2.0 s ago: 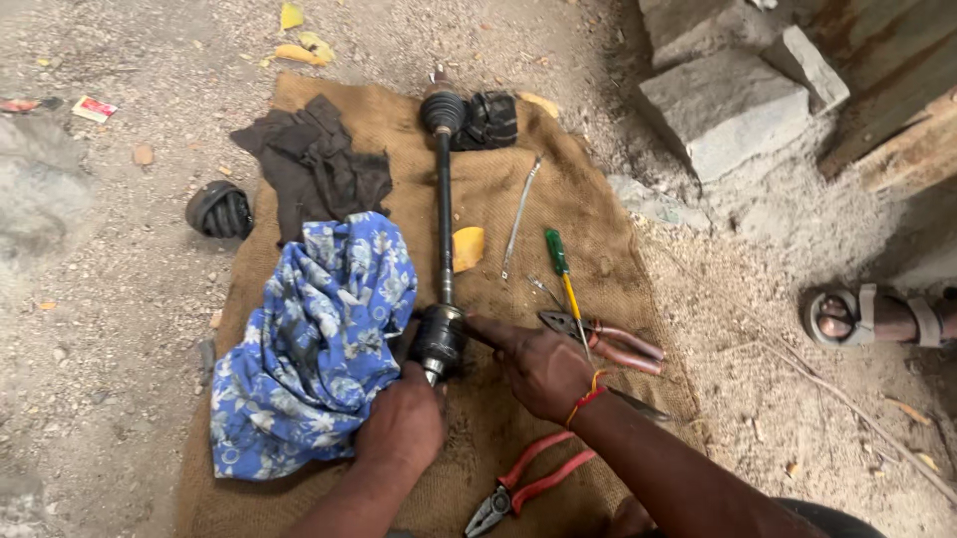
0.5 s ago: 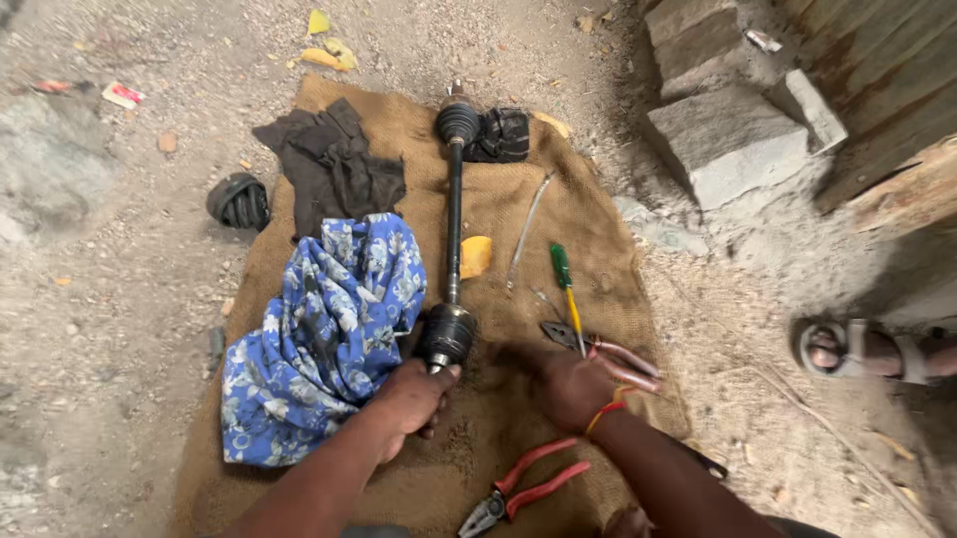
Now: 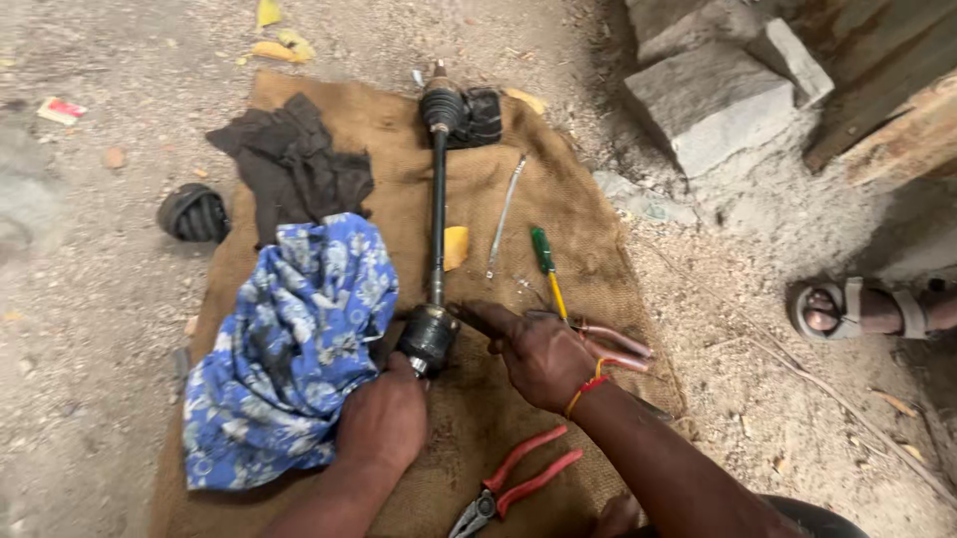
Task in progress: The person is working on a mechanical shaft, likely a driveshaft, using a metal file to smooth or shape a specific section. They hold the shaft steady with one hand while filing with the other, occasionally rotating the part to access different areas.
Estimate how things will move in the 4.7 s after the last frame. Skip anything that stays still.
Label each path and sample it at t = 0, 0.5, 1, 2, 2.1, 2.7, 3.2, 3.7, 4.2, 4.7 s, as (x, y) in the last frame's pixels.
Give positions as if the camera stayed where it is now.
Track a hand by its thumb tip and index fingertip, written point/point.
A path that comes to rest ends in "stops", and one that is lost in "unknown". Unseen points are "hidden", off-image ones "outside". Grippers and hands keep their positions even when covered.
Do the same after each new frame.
black metal driveshaft: (437, 247) (428, 243) (428, 244) (420, 241) (422, 242) (434, 245) (435, 245) (430, 249) (411, 248) (411, 248)
flat metal file: (561, 363) (488, 356) (531, 382) (551, 352) (545, 350) (514, 327) (524, 334) (522, 338) (512, 344) (555, 334)
left hand: (422, 383)/(398, 378) (400, 381)/(397, 375) (405, 377)/(394, 373) (437, 364)/(421, 371) (443, 375)/(424, 380) (454, 395)/(440, 403) (454, 396)/(440, 401) (457, 383)/(446, 406) (458, 383)/(438, 394) (446, 377)/(429, 389)
right hand: (503, 342)/(470, 303) (441, 353)/(406, 299) (489, 378)/(442, 324) (503, 337)/(495, 322) (495, 334)/(493, 320) (480, 339)/(473, 326) (483, 340)/(484, 329) (492, 343)/(488, 332) (477, 347)/(471, 331) (505, 348)/(493, 335)

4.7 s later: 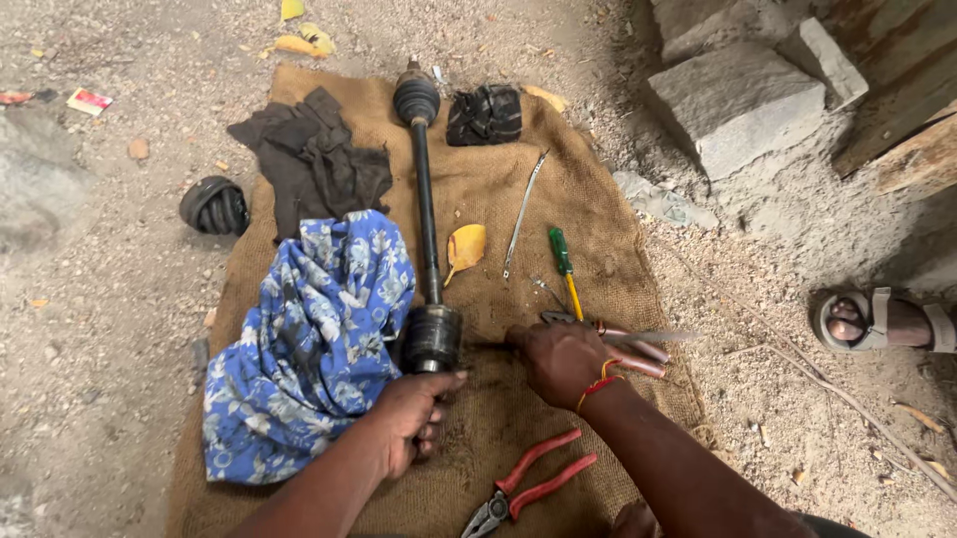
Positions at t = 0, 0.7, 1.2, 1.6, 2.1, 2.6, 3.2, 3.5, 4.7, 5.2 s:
flat metal file: (576, 341) (551, 339) (585, 340) (609, 329) (596, 320) (534, 332) (534, 334) (533, 337) (545, 314) (597, 346)
left hand: (461, 380)/(444, 392) (464, 382)/(446, 394) (462, 379)/(446, 390) (465, 401)/(428, 411) (469, 371)/(452, 387) (480, 390)/(472, 411) (478, 387)/(464, 409) (482, 389)/(467, 409) (480, 395)/(469, 413) (482, 389)/(462, 415)
right hand: (524, 353)/(511, 339) (491, 339)/(500, 337) (514, 348)/(522, 345) (524, 326)/(538, 323) (517, 316)/(526, 310) (477, 347)/(478, 327) (480, 342)/(482, 333) (480, 350)/(482, 339) (473, 341)/(479, 327) (521, 346)/(531, 343)

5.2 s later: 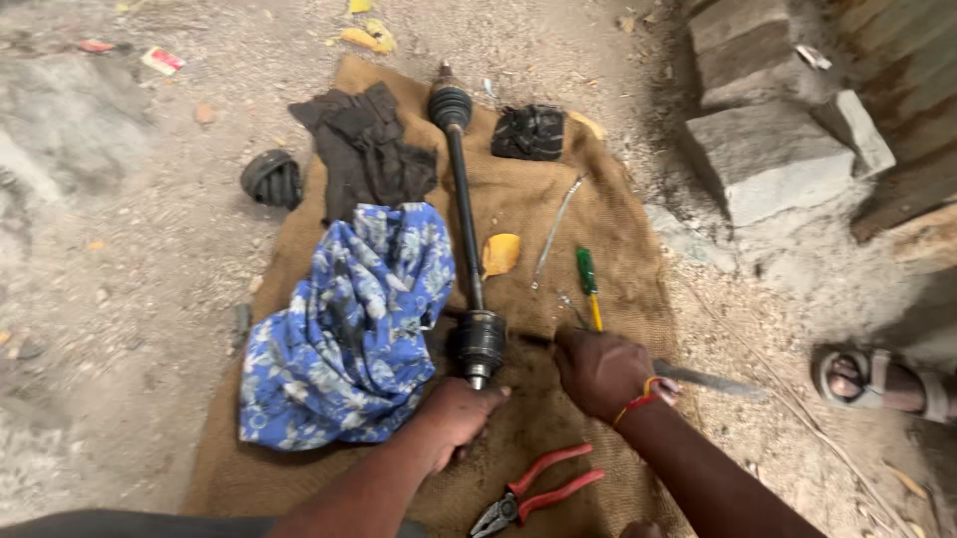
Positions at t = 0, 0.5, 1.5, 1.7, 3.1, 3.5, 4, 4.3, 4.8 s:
flat metal file: (625, 363) (555, 308) (570, 362) (562, 334) (577, 349) (564, 343) (608, 363) (696, 346) (626, 358)
left hand: (505, 393)/(483, 415) (498, 393)/(485, 408) (507, 391)/(488, 408) (505, 391)/(491, 410) (498, 383)/(485, 405) (498, 393)/(489, 410) (501, 389)/(489, 413) (499, 384)/(485, 405) (501, 382)/(484, 395)
right hand: (552, 355)/(560, 353) (490, 337)/(485, 326) (533, 352)/(544, 348) (495, 335)/(505, 332) (530, 343)/(537, 340) (500, 351)/(504, 338) (543, 362)/(544, 353) (706, 294)/(695, 307) (577, 320)/(572, 315)

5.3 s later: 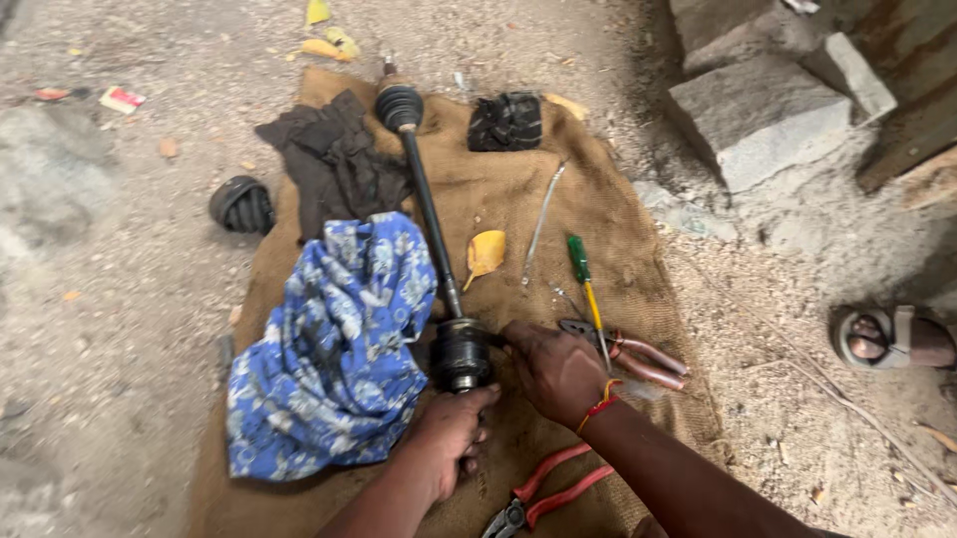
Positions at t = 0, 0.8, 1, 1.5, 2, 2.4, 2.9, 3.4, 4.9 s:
black metal driveshaft: (440, 254) (436, 251) (435, 251) (438, 256) (443, 248) (459, 250) (449, 257) (449, 251) (415, 252)
flat metal file: (561, 360) (560, 361) (551, 330) (544, 351) (612, 349) (561, 359) (536, 352) (535, 359) (555, 368)
left hand: (496, 388)/(481, 402) (494, 392)/(484, 405) (490, 392)/(488, 407) (493, 390)/(476, 408) (494, 402)/(441, 431) (499, 385)/(416, 338) (465, 391)/(414, 328) (482, 411)/(424, 326) (445, 372)/(429, 356)
right hand: (510, 350)/(505, 336) (491, 363)/(496, 345) (471, 362)/(460, 337) (499, 363)/(494, 347) (548, 328)/(546, 320) (523, 343)/(528, 327) (506, 332)/(507, 311) (490, 358)/(475, 336) (480, 358)/(458, 316)

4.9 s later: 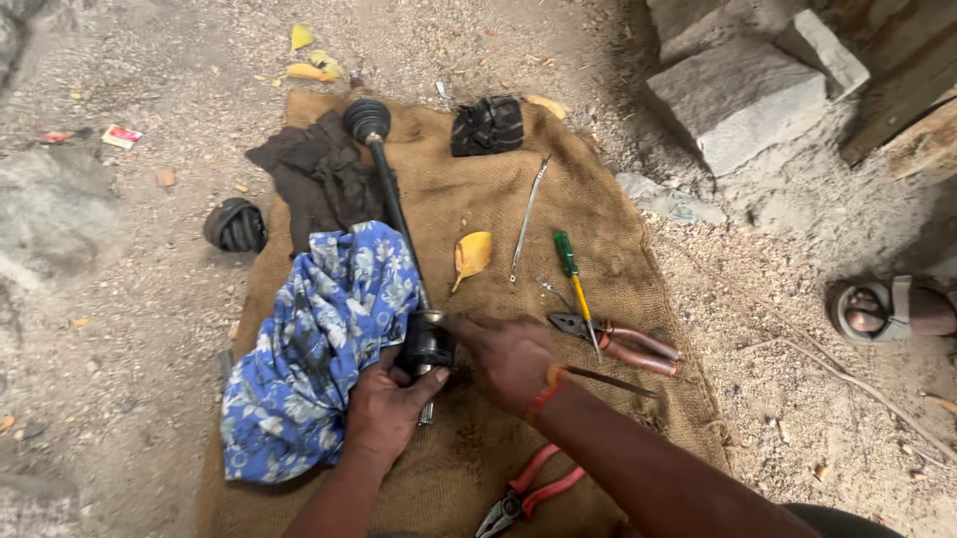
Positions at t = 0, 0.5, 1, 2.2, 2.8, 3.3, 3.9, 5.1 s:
black metal driveshaft: (410, 263) (410, 267) (417, 265) (413, 265) (414, 264) (412, 263) (428, 270) (416, 266)
flat metal file: (546, 363) (555, 378) (523, 360) (560, 373) (567, 381) (584, 352) (586, 360) (601, 332)
left hand: (444, 375)/(430, 360) (443, 376)/(426, 352) (451, 378)/(430, 366) (446, 375)/(421, 349) (444, 371)/(418, 355) (448, 364)/(426, 361) (483, 410)/(444, 393) (477, 404)/(456, 431)
right hand: (473, 358)/(451, 319) (484, 372)/(453, 330) (474, 362)/(448, 325) (491, 355)/(480, 326) (487, 350)/(478, 325) (514, 314)/(512, 301) (521, 335)/(517, 324) (527, 345)/(521, 333)

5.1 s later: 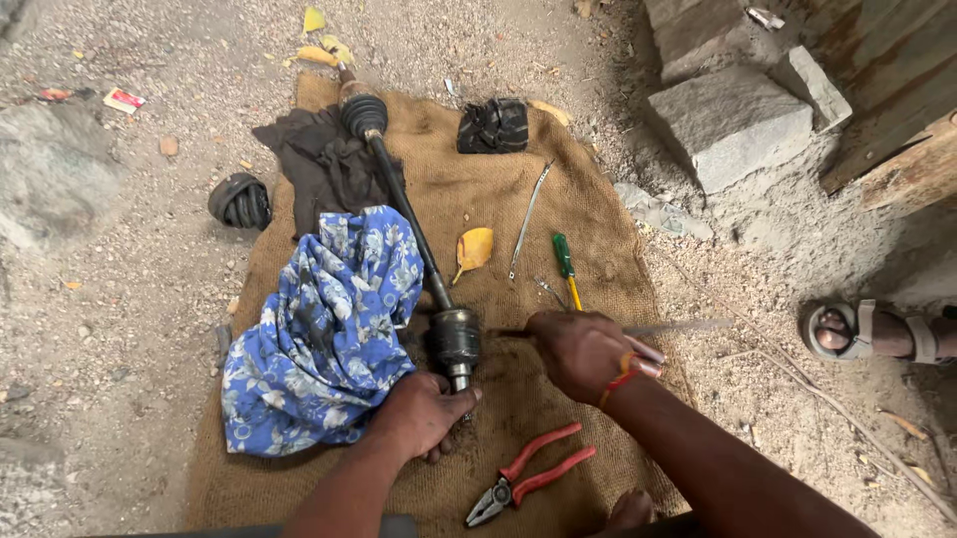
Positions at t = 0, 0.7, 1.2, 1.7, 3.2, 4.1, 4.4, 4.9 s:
flat metal file: (606, 329) (528, 326) (536, 315) (523, 324) (559, 332) (594, 335) (492, 325) hidden
left hand: (480, 393)/(456, 419) (487, 398)/(463, 422) (483, 398)/(463, 418) (480, 397)/(461, 419) (466, 397)/(443, 433) (467, 394)/(447, 425) (472, 395)/(448, 430) (483, 385)/(444, 375)
right hand: (534, 338)/(527, 326) (480, 360)/(461, 331) (461, 355)/(444, 332) (474, 363)/(444, 327) (511, 357)/(505, 334) (527, 336)/(530, 321) (468, 345)/(483, 331) (448, 347)/(467, 331)

